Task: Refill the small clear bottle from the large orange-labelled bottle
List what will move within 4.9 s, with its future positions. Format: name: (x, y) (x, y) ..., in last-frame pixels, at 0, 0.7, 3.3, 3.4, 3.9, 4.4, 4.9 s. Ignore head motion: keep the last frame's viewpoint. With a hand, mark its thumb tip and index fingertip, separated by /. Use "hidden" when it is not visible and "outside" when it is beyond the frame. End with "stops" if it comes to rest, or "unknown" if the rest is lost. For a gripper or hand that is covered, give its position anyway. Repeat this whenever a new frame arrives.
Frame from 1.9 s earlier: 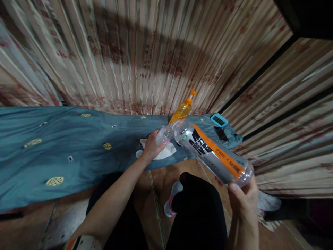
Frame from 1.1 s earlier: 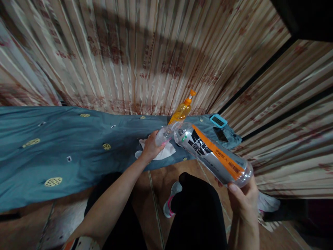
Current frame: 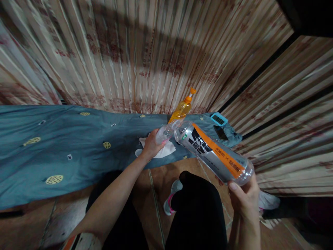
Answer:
right hand: (226, 180)/(238, 157) (227, 179)/(239, 158) (228, 179)/(240, 157) (227, 179)/(239, 157) (226, 179)/(239, 157) (225, 180)/(238, 158) (221, 185)/(235, 159)

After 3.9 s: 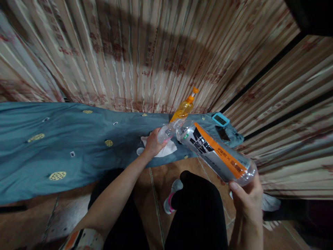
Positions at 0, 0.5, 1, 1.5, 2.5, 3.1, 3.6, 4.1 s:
large orange-labelled bottle: (216, 153) (215, 154) (212, 156) (211, 157) hidden (207, 164) stops
left hand: (166, 142)/(163, 130) (166, 142)/(163, 131) (166, 141)/(163, 130) (166, 143)/(164, 129) (170, 136)/(163, 126) stops
right hand: (228, 179)/(242, 157) (227, 180)/(241, 158) (223, 184)/(237, 159) (222, 184)/(234, 163) unknown

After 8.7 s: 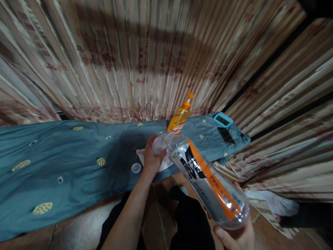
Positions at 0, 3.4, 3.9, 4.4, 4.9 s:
large orange-labelled bottle: (207, 181) hidden (206, 187) stops

